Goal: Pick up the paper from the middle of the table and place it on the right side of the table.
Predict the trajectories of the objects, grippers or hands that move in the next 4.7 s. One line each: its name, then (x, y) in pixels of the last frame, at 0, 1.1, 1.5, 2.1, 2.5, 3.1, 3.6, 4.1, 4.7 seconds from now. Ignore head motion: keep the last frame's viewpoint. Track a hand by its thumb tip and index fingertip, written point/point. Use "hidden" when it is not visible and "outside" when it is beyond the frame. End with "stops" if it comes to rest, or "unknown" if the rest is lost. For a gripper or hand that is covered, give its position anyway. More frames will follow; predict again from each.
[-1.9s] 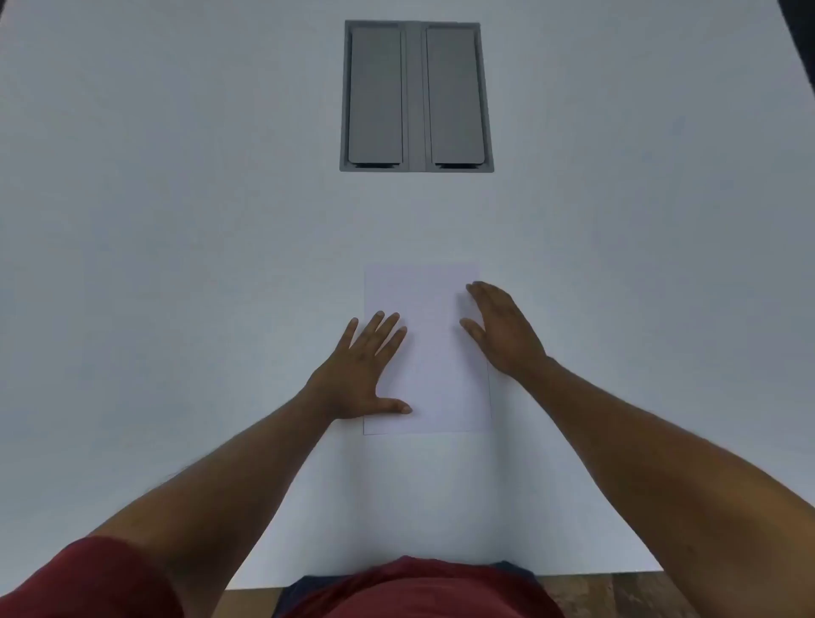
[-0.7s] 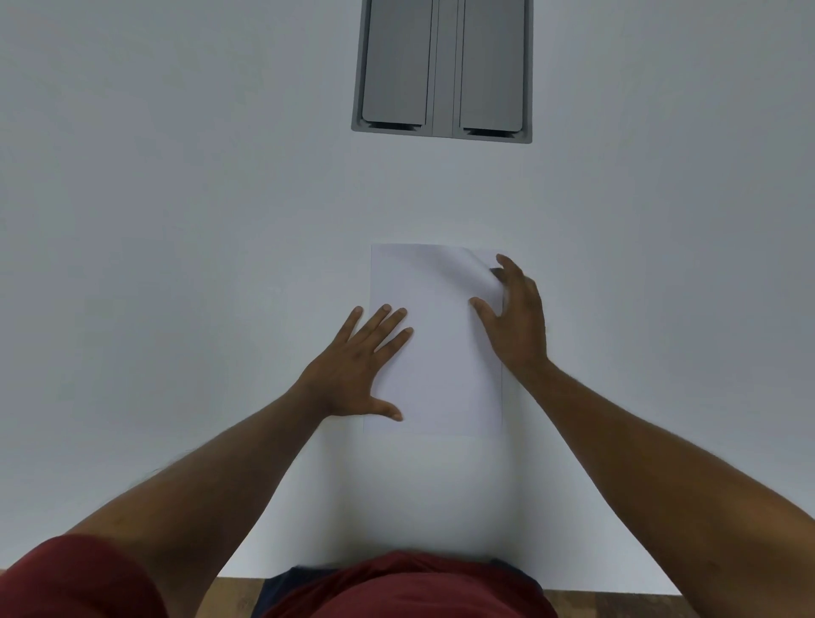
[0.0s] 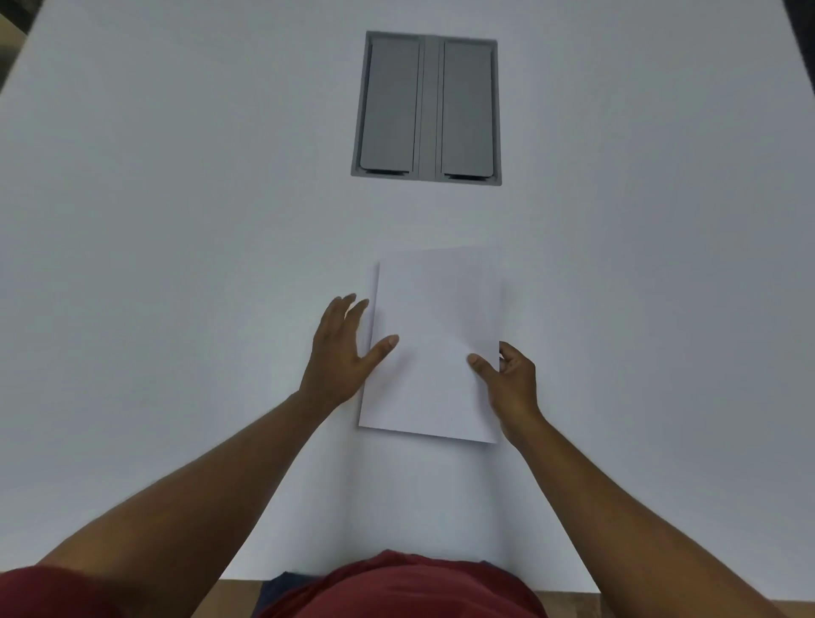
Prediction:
white paper sheet: (433, 344) (570, 438) outside outside outside outside outside outside outside
left hand: (391, 336)/(363, 302) (545, 310)/(519, 333) (778, 465)/(705, 464) outside outside outside outside outside outside
right hand: (470, 358)/(475, 343) (597, 531)/(597, 525) outside outside outside outside outside outside outside

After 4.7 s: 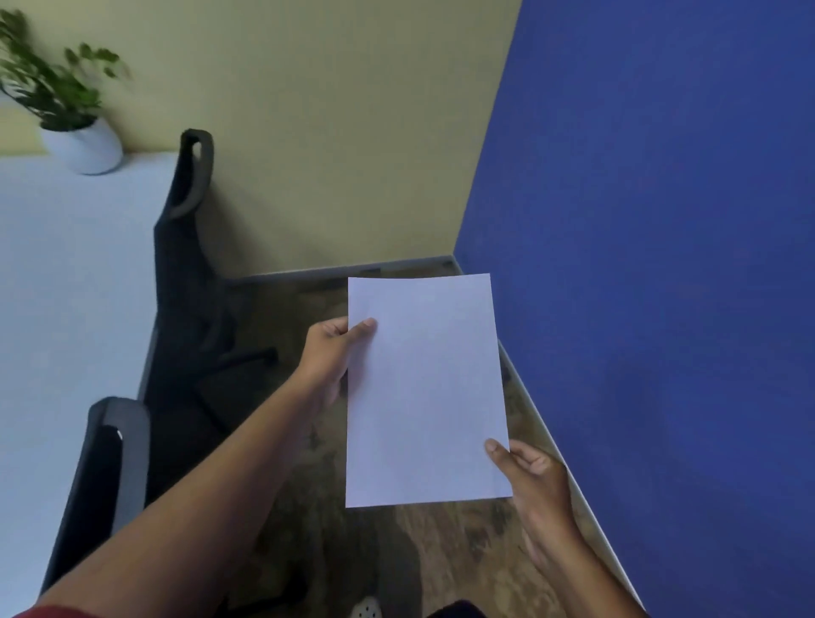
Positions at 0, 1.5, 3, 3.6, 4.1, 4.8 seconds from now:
white paper sheet: (425, 389) (64, 47) (58, 196) (58, 191) (44, 192) (42, 193)
left hand: (372, 321)/(380, 335) (18, 110)/(22, 112) (90, 282)/(67, 289) (120, 267)/(77, 285) (103, 268)/(54, 285) (102, 271)/(50, 290)
right hand: (486, 444)/(483, 444) (160, 113)/(159, 114) (130, 239)/(118, 234) (139, 234)/(101, 239) (123, 237)/(83, 241) (122, 237)/(83, 241)

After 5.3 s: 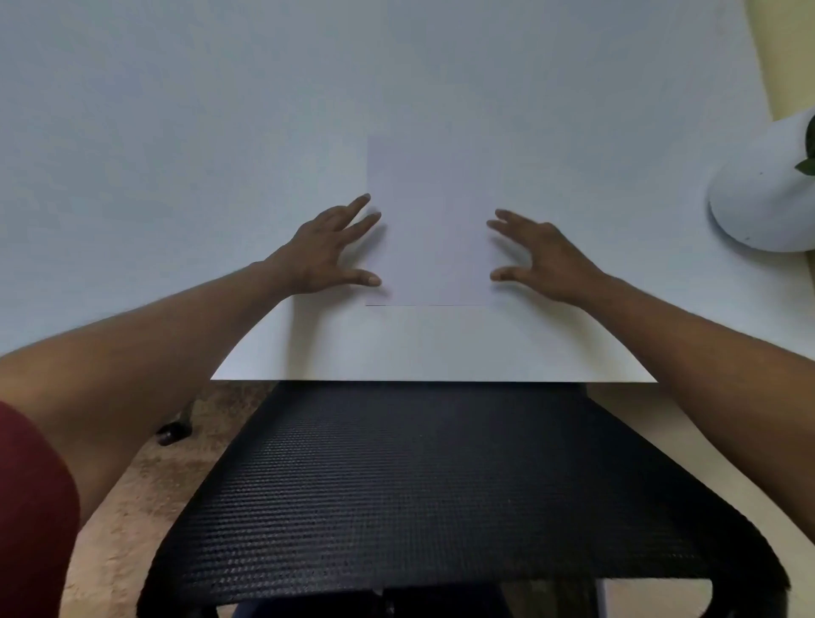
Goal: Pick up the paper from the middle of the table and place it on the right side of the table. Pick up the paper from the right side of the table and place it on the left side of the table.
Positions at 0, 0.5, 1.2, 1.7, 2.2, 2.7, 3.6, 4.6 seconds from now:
left hand: (388, 279)/(378, 211) (409, 173)/(382, 82) unknown
right hand: (490, 276)/(488, 224) (532, 165)/(556, 108) outside unknown

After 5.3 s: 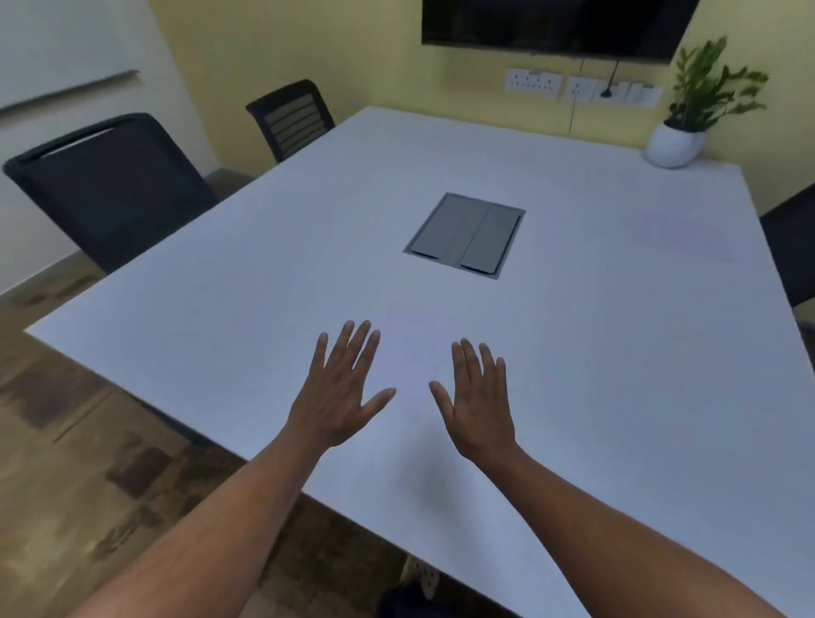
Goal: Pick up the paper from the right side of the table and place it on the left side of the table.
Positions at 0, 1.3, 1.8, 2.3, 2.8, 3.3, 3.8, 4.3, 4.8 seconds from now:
white paper sheet: (415, 349) (415, 349) (415, 349) (400, 347) (400, 340) (401, 330) (423, 350) (482, 410) (637, 566)
left hand: (391, 388)/(374, 334) (361, 384)/(388, 355) (361, 384)/(385, 355) (361, 384)/(386, 354) (373, 348)/(384, 325) (392, 282)/(396, 286) (412, 293)/(416, 297) (476, 327)/(481, 334) (639, 446)/(641, 448)
right hand: (437, 382)/(458, 349) (425, 338)/(447, 328) (435, 334)/(452, 322) (433, 331)/(452, 313) (424, 340)/(430, 334) (421, 330)/(428, 330) (437, 405)/(442, 403) (501, 480)/(507, 477) outside

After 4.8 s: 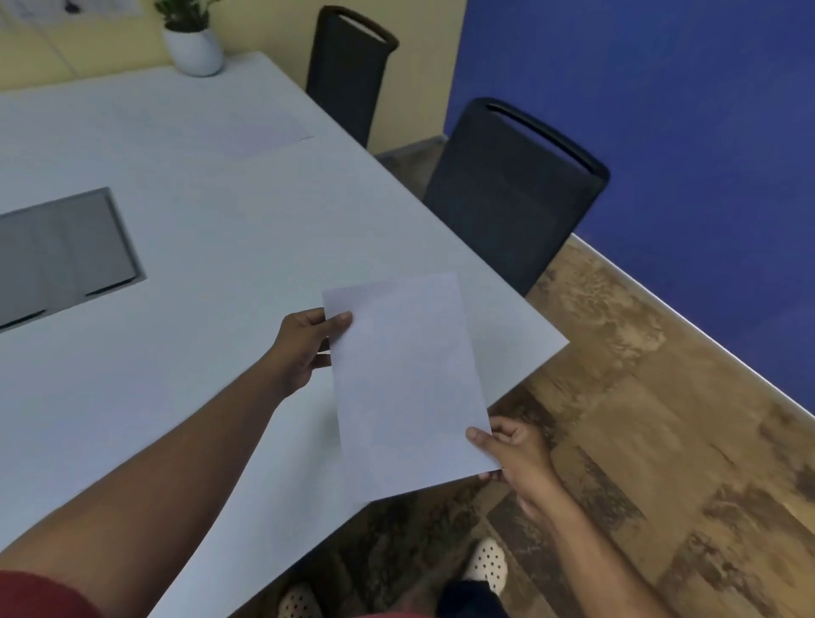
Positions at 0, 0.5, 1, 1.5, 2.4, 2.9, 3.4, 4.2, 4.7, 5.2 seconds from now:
white paper sheet: (407, 385) (536, 336) (546, 246) (588, 164) (514, 111) (435, 147) (416, 208) (423, 269) stops
left hand: (350, 316)/(354, 316) (482, 282)/(479, 283) (487, 202)/(486, 205) (516, 141)/(509, 141) (463, 107)/(455, 107) (448, 189)/(439, 192) (448, 238)/(439, 254) (448, 291)/(437, 306) (466, 263)/(437, 297) (466, 261)/(431, 293)
right hand: (470, 432)/(467, 426) (604, 363)/(600, 361) (610, 262)/(606, 261) (655, 155)/(652, 149) (545, 91)/(538, 91) (451, 130)/(447, 131) (427, 189)/(421, 190) (422, 233)/(410, 233) (431, 238)/(405, 250) (427, 239)/(400, 251)

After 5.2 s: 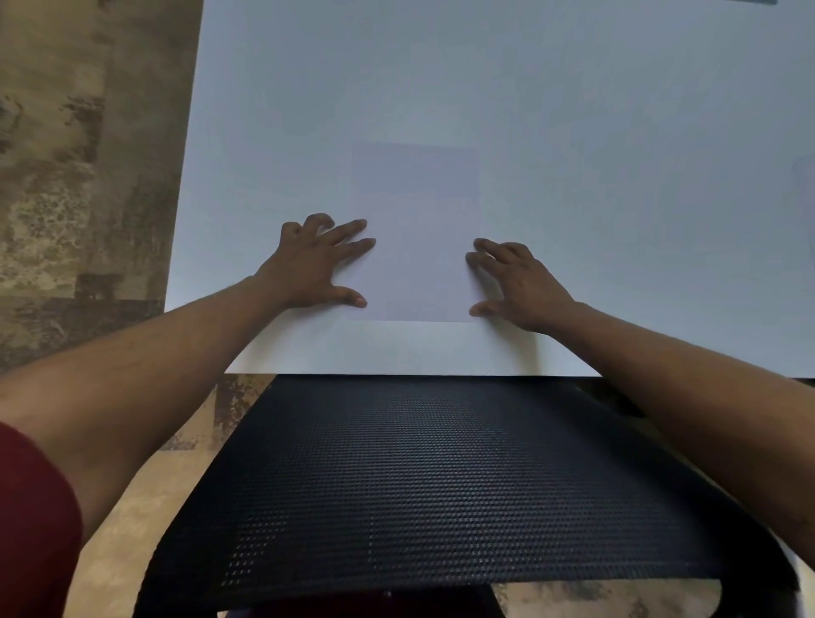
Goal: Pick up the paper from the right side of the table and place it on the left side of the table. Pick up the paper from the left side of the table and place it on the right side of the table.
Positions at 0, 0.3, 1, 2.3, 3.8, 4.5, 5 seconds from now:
white paper sheet: (415, 233) (416, 232) (414, 226) (406, 248) hidden hidden hidden
left hand: (373, 302)/(372, 239) (371, 300)/(371, 238) (372, 294)/(373, 231) (332, 249)/(321, 152) unknown
right hand: (472, 312)/(473, 257) (471, 311)/(474, 257) (475, 302)/(477, 249) (468, 222)/(482, 155) outside outside outside

